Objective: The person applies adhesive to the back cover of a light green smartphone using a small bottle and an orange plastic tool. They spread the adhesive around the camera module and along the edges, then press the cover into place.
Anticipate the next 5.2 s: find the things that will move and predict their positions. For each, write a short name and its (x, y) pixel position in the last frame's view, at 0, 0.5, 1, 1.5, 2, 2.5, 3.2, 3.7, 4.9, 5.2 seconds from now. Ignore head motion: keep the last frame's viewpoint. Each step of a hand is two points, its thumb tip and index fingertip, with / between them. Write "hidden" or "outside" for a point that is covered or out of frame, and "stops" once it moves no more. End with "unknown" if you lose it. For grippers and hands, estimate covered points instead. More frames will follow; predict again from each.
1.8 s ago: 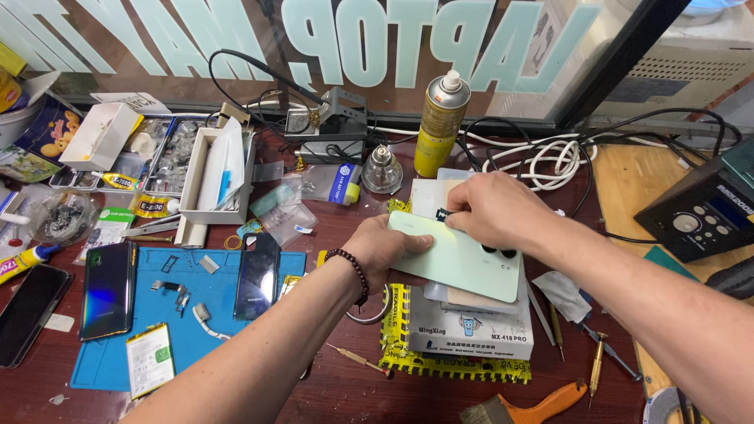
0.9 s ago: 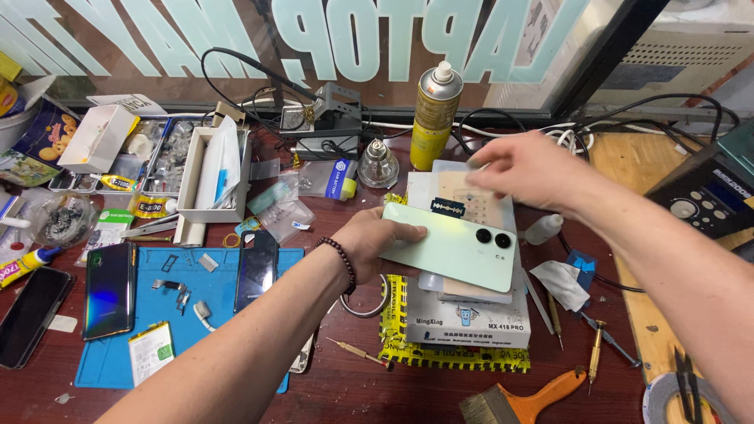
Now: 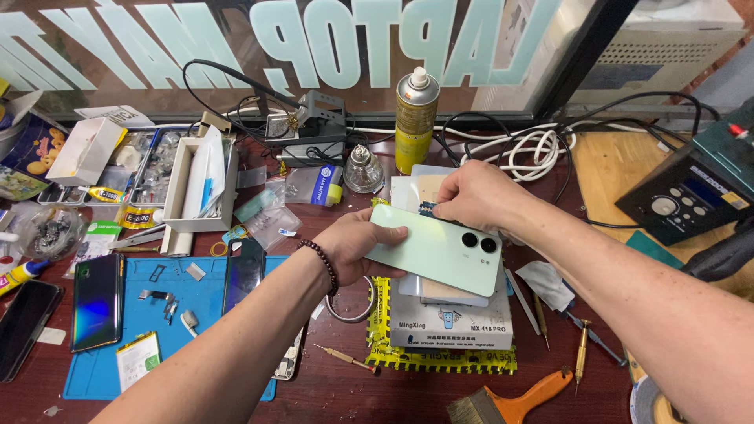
light green smartphone: (434, 250) (451, 252) (454, 255) (456, 254) (455, 251) (452, 254) (450, 248) stops
dark razor blade: (430, 210) (447, 210) (449, 212) (448, 212) (448, 209) (461, 216) (460, 226) stops
left hand: (406, 231)/(408, 222) (423, 234)/(423, 225) (425, 235)/(423, 226) (427, 235)/(424, 225) (428, 231)/(425, 223) (417, 232)/(407, 225) (319, 227)/(318, 232) (331, 295)/(331, 293) (369, 224)/(363, 218) (295, 204)/(296, 200)
right hand: (439, 215)/(444, 213) (454, 218)/(459, 217) (455, 220)/(460, 217) (456, 222)/(457, 216) (454, 220)/(455, 213) (545, 204)/(544, 209) (509, 208)/(506, 217) (482, 201)/(480, 204) (425, 175)/(414, 156) (296, 197)/(290, 188)

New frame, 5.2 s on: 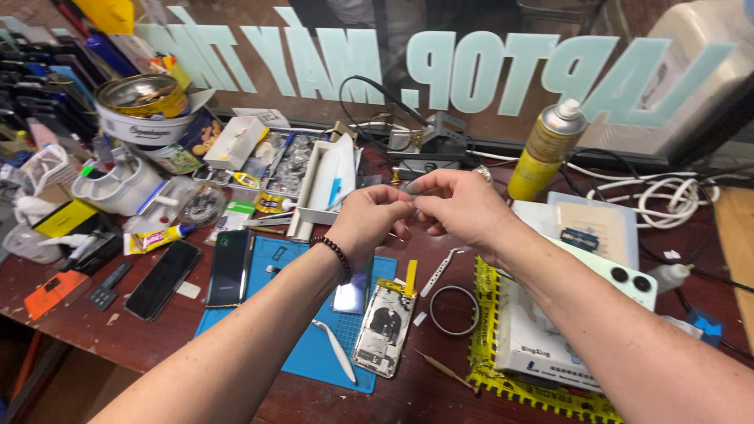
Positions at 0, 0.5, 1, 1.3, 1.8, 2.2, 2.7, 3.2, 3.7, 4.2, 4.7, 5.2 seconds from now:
dark razor blade: (578, 239) (578, 239) (578, 239) (578, 239) (578, 239) (578, 239) (578, 239) (578, 239) (578, 239) (616, 249) stops
orange plastic strip: hidden (174, 61) (174, 61) (189, 64) (210, 68) (274, 182) (443, 271) (470, 276) (642, 250) (611, 257) (610, 264) (619, 258)
yellow plastic strip: hidden hidden hidden hidden (174, 64) (259, 151) (390, 235) (439, 267) (449, 256) hidden hidden hidden
left hand: (410, 210)/(410, 207) (296, 173)/(291, 176) (184, 108)/(184, 109) (165, 93)/(168, 94) (182, 109)/(185, 110) (287, 177)/(296, 178) (392, 254)/(392, 260) (443, 261)/(435, 255) (597, 241)/(582, 231) (578, 255)/(558, 247) (576, 256)/(564, 254) (576, 255)/(561, 253)
right hand: (417, 202)/(410, 194) (289, 165)/(288, 165) (182, 88)/(189, 96) (180, 70)/(189, 60) (221, 51)/(228, 57) (277, 157)/(281, 156) (438, 252)/(436, 255) (473, 287)/(467, 278) (653, 259)/(649, 254) (616, 262)/(612, 260) (616, 266)/(613, 266) (607, 257)/(609, 250)

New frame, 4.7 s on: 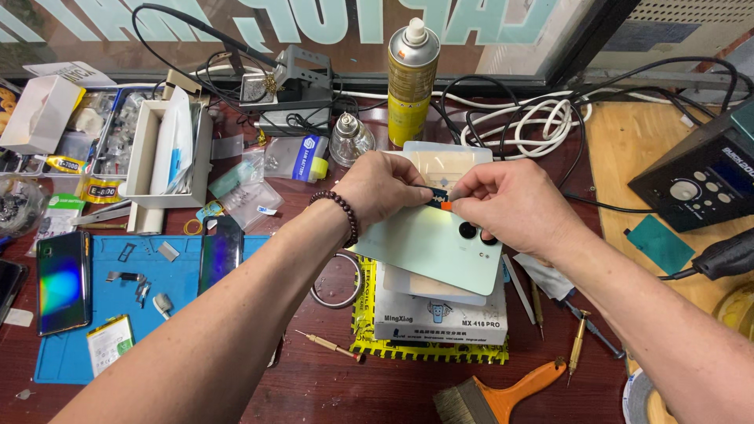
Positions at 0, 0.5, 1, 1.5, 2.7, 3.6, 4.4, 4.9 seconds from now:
dark razor blade: (436, 197) (434, 193) (429, 189) (422, 188) (418, 186) (417, 183) (389, 164) (391, 165)
orange plastic strip: (449, 206) (457, 198) (458, 195) (456, 196) (452, 190) hidden (441, 190) (442, 189)
left hand: (427, 199)/(418, 199) (428, 198)/(416, 197) (420, 196)/(418, 193) (416, 196)/(414, 190) (415, 194)/(411, 188) (414, 188)/(412, 184) (383, 157)/(379, 155) (368, 152)/(363, 178)
right hand: (455, 206)/(454, 207) (447, 198)/(451, 190) (444, 198)/(444, 190) (436, 197)/(436, 189) (435, 198)/(429, 192) stops

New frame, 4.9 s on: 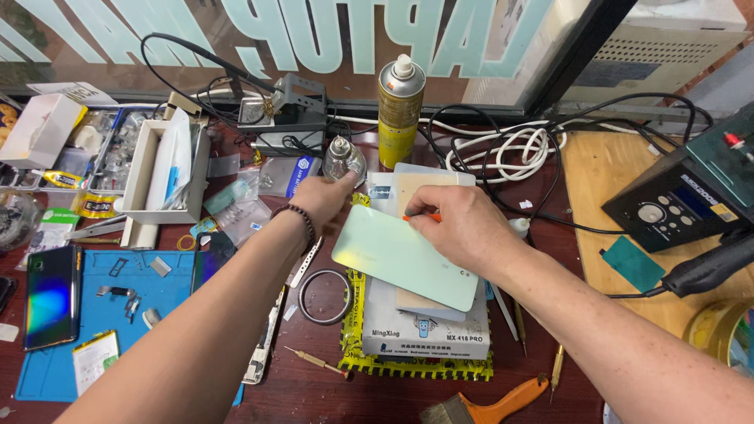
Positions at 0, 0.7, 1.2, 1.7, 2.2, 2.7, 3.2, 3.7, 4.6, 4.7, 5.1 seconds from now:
light green smartphone: (406, 257) (421, 224) (418, 217) (453, 197) (431, 205) (420, 200) (421, 204) stops
orange plastic strip: (424, 217) (445, 192) (448, 193) (493, 191) (465, 190) (452, 188) (452, 190) (451, 195) (452, 199) stops
left hand: (358, 179)/(353, 203) (380, 163)/(387, 176) (387, 214)/(393, 178) (378, 276)/(364, 252) (424, 193)/(417, 182) (431, 186)/(394, 168) (436, 190)/(395, 173) stops
right hand: (416, 221)/(414, 215) (443, 198)/(440, 195) (443, 199)/(444, 190) (479, 177)/(477, 168) (467, 195)/(462, 188) (456, 190)/(456, 190) (454, 194)/(453, 194) (453, 197)/(456, 197) (456, 201)/(455, 199) stops

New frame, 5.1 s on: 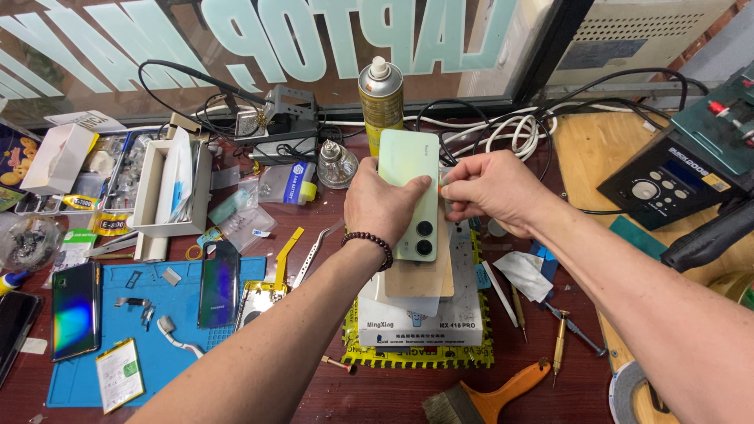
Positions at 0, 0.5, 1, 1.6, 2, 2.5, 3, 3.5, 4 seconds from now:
light green smartphone: (409, 196) (409, 196) (399, 194) (377, 213) stops
orange plastic strip: (441, 188) (441, 189) (458, 193) (436, 202) (419, 201) (419, 202) (426, 200) (429, 199) (434, 199)
small translucent squeeze bottle: (497, 228) (497, 228) (497, 228) (499, 181) (462, 202) (456, 202) (459, 211) (463, 222) (471, 230)
left hand: (427, 181)/(385, 166) (427, 181)/(385, 167) (413, 177)/(396, 169) (393, 193)/(382, 185) (392, 192)/(378, 189) stops
right hand: (444, 191)/(444, 190) (443, 193)/(444, 190) (553, 168)/(554, 160) (490, 196)/(496, 161) (456, 215)/(453, 181) (455, 214)/(448, 181) (456, 224)/(451, 192) (460, 236)/(454, 204) (464, 245)/(460, 210)

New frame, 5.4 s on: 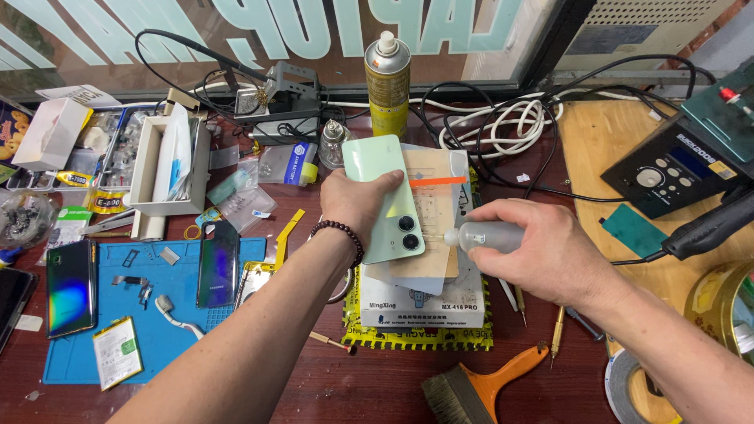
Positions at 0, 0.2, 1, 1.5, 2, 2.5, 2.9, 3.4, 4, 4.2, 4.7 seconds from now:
orange plastic strip: (438, 181) (438, 181) (432, 180) (432, 181) (432, 182) (425, 182) (438, 175) (449, 172) (424, 179) (419, 180) hidden
small translucent squeeze bottle: (488, 237) (490, 242) (444, 141) (447, 145) (457, 150) (456, 159) (539, 136) (509, 203) hidden hidden hidden
left hand: (398, 176)/(379, 175) (398, 177)/(379, 175) (400, 175)/(379, 174) (400, 175)/(376, 175) (399, 175)/(381, 174) (399, 175)/(381, 175) (393, 165)/(379, 161) (396, 162)/(394, 156) (403, 166)/(379, 166) stops
right hand: (477, 252)/(474, 220) (474, 258)/(475, 227) (432, 150)/(442, 124) (437, 156)/(446, 131) (444, 164)/(452, 139) (440, 171)/(449, 147) (544, 139)/(530, 117) (508, 218)/(516, 184) (431, 174)/(429, 175) (422, 181)/(424, 184) (421, 186)/(425, 192)

